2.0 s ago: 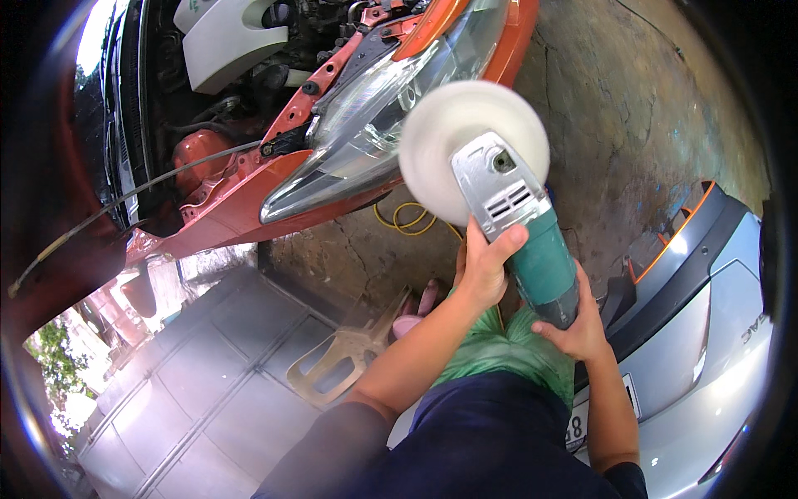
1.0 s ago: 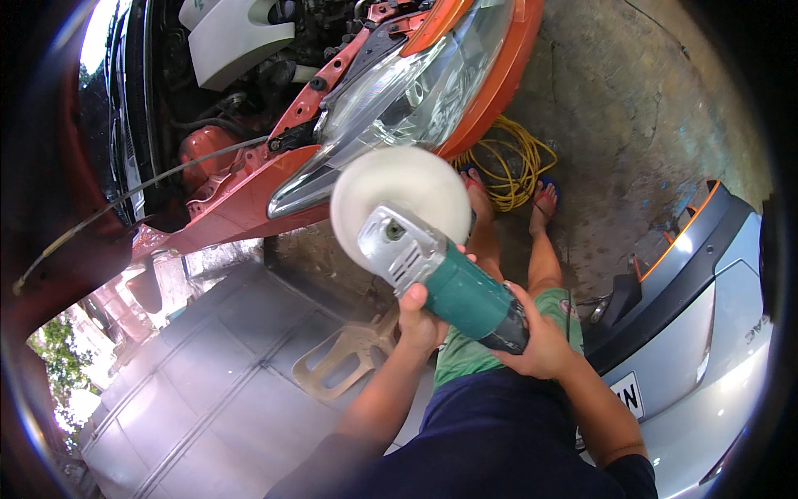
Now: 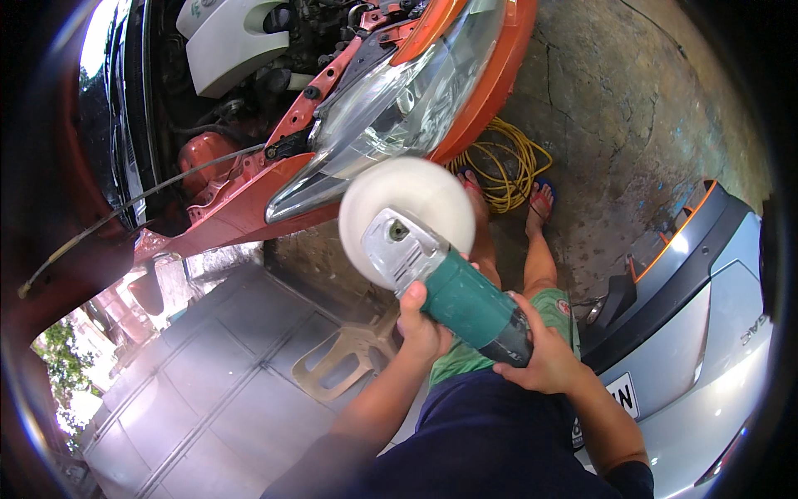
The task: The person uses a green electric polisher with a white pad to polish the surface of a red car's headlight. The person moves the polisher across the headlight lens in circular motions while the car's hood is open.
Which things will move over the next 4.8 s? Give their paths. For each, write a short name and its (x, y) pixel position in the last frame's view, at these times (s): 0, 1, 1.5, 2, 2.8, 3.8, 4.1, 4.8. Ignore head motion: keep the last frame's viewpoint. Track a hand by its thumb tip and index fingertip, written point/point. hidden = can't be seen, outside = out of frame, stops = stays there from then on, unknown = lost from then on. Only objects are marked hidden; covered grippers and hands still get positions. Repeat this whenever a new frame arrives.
green electric polisher with white pad: (425, 258) (415, 262) (504, 209) (404, 267) (455, 236) (528, 153) (495, 190) (538, 116)
left hand: (415, 282)/(458, 252) (423, 291)/(446, 247) (513, 238)/(509, 204) (408, 298)/(429, 247) (466, 269)/(473, 226) (567, 173)/(535, 150) (529, 210)/(505, 185) (577, 126)/(544, 112)
right hand: (501, 370)/(517, 290) (495, 349)/(502, 280) (533, 317)/(559, 254) (486, 342)/(491, 277) (512, 329)/(529, 262) (554, 278)/(566, 223) (535, 301)/(548, 239) (570, 254)/(583, 194)

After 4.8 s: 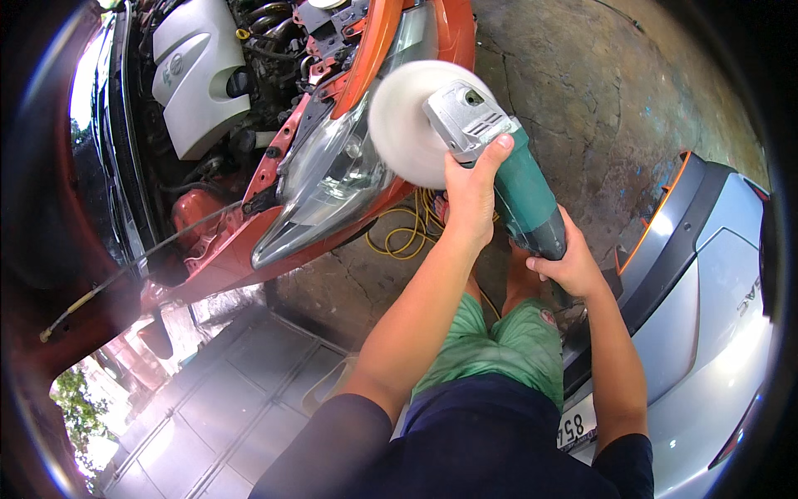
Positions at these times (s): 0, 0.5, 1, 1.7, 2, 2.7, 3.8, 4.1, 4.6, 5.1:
green electric polisher with white pad: (476, 137) (464, 162) (454, 188) (429, 232) (469, 136) (429, 234) (445, 204) (476, 120) (483, 114) (471, 155)
left hand: (505, 141)/(483, 132) (492, 170)/(469, 154) (481, 200)/(458, 181) (452, 245)/(440, 220) (496, 140)/(477, 127) (453, 244)/(437, 220) (471, 215)/(456, 193) (507, 116)/(484, 106) (510, 105)/(489, 100) (501, 155)/(476, 143)
right hand: (530, 263)/(539, 202) (524, 282)/(530, 218) (516, 302)/(522, 236) (513, 317)/(511, 251) (543, 258)/(545, 191) (515, 314)/(508, 250) (527, 296)/(522, 230) (548, 239)/(548, 177) (544, 237)/(542, 180) (532, 274)/(532, 213)

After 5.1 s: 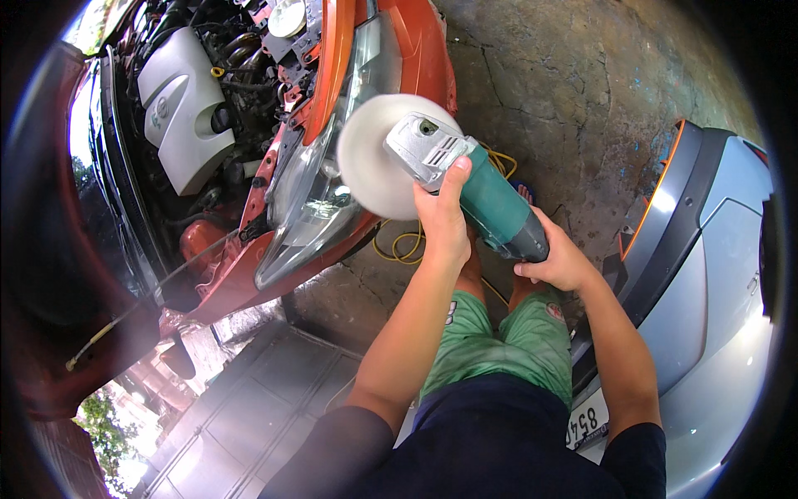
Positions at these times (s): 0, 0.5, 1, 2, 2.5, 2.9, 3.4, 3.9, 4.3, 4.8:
green electric polisher with white pad: (440, 161) (435, 183) (413, 238) (413, 234) (445, 92) (434, 160) (410, 243) (366, 315) (355, 306) (360, 262)
left hand: (463, 159)/(445, 148) (456, 184)/(438, 170) (429, 243)/(416, 220) (431, 240)/(418, 221) (462, 76)/(450, 78) (456, 160)/(433, 152) (429, 255)/(411, 237) outside/(372, 485) outside (366, 299)/(393, 264)
right hand: (519, 272)/(516, 209) (511, 288)/(512, 225) (501, 317)/(494, 251) (507, 312)/(499, 245) (529, 211)/(523, 153) (502, 275)/(504, 215) (483, 332)/(484, 272) (469, 385)/(460, 331) (466, 380)/(454, 339) (485, 330)/(470, 252)

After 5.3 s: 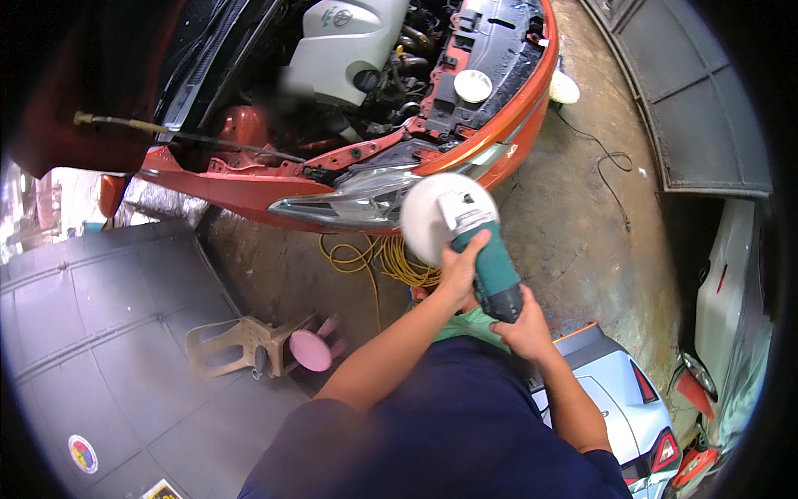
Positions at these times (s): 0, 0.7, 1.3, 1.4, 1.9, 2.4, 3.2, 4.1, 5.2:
green electric polisher with white pad: (466, 231) (458, 227) (492, 216) (459, 234) (458, 229) (412, 228) (445, 227) (520, 212) (363, 273)
left hand: (484, 233)/(479, 234) (474, 221)/(461, 225) (510, 212)/(503, 215) (476, 224)/(468, 228) (464, 218)/(459, 224) (417, 218)/(418, 223) (451, 221)/(445, 225) (545, 219)/(514, 211) (358, 292)/(379, 284)
right hand: (495, 326)/(517, 285) (497, 316)/(514, 270) (523, 308)/(545, 265) (502, 320)/(522, 271) (498, 315)/(518, 266) (463, 308)/(481, 257) (490, 314)/(506, 265) (518, 295)/(537, 270) (343, 339)/(372, 311)

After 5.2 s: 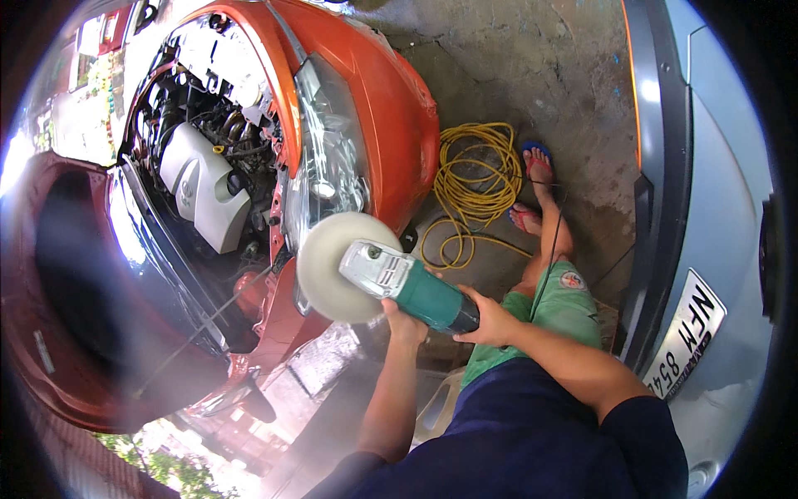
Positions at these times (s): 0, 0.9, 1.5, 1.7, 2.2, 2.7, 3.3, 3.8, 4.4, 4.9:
green electric polisher with white pad: (388, 276) (372, 196) (376, 238) (382, 261) (375, 186) (379, 194) (390, 262) (390, 153) (400, 242) (382, 165)
left hand: (378, 303)/(416, 264) (368, 198)/(400, 195) (374, 255)/(407, 237) (380, 280)/(415, 253) (344, 196)/(409, 179) (346, 207)/(411, 184) (354, 285)/(420, 251) (345, 169)/(424, 142) (364, 264)/(433, 228) (339, 190)/(417, 147)
right hand: (456, 341)/(457, 285) (426, 287)/(428, 245) (437, 318)/(439, 271) (446, 337)/(447, 290) (446, 277)/(454, 228) (452, 283)/(460, 234) (460, 332)/(465, 285) (472, 234)/(479, 184) (480, 315)/(483, 264) (480, 243)/(480, 182)

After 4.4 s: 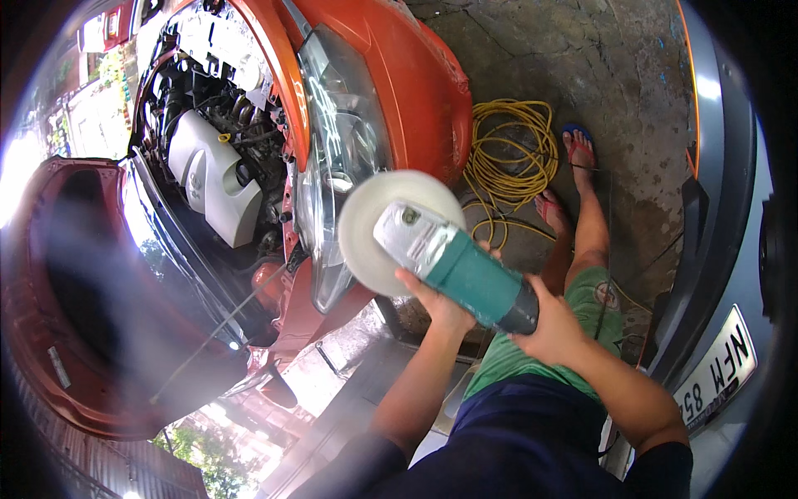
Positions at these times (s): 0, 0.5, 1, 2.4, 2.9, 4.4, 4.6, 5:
green electric polisher with white pad: (429, 248) (407, 161) (392, 191) (414, 265) (399, 293) (370, 195) (371, 193) (366, 187)
left hand: (387, 275)/(467, 233) (356, 192)/(450, 140) (346, 227)/(437, 171) (372, 297)/(448, 249) (368, 328)/(430, 284) (449, 228)/(404, 204) (450, 224)/(404, 202) (440, 224)/(396, 199)
right hand: (514, 334)/(521, 276) (522, 259)/(525, 185) (511, 280)/(513, 206) (499, 336)/(504, 279) (468, 355)/(473, 307) (439, 303)/(427, 260) (438, 304)/(423, 264) (439, 297)/(423, 255)

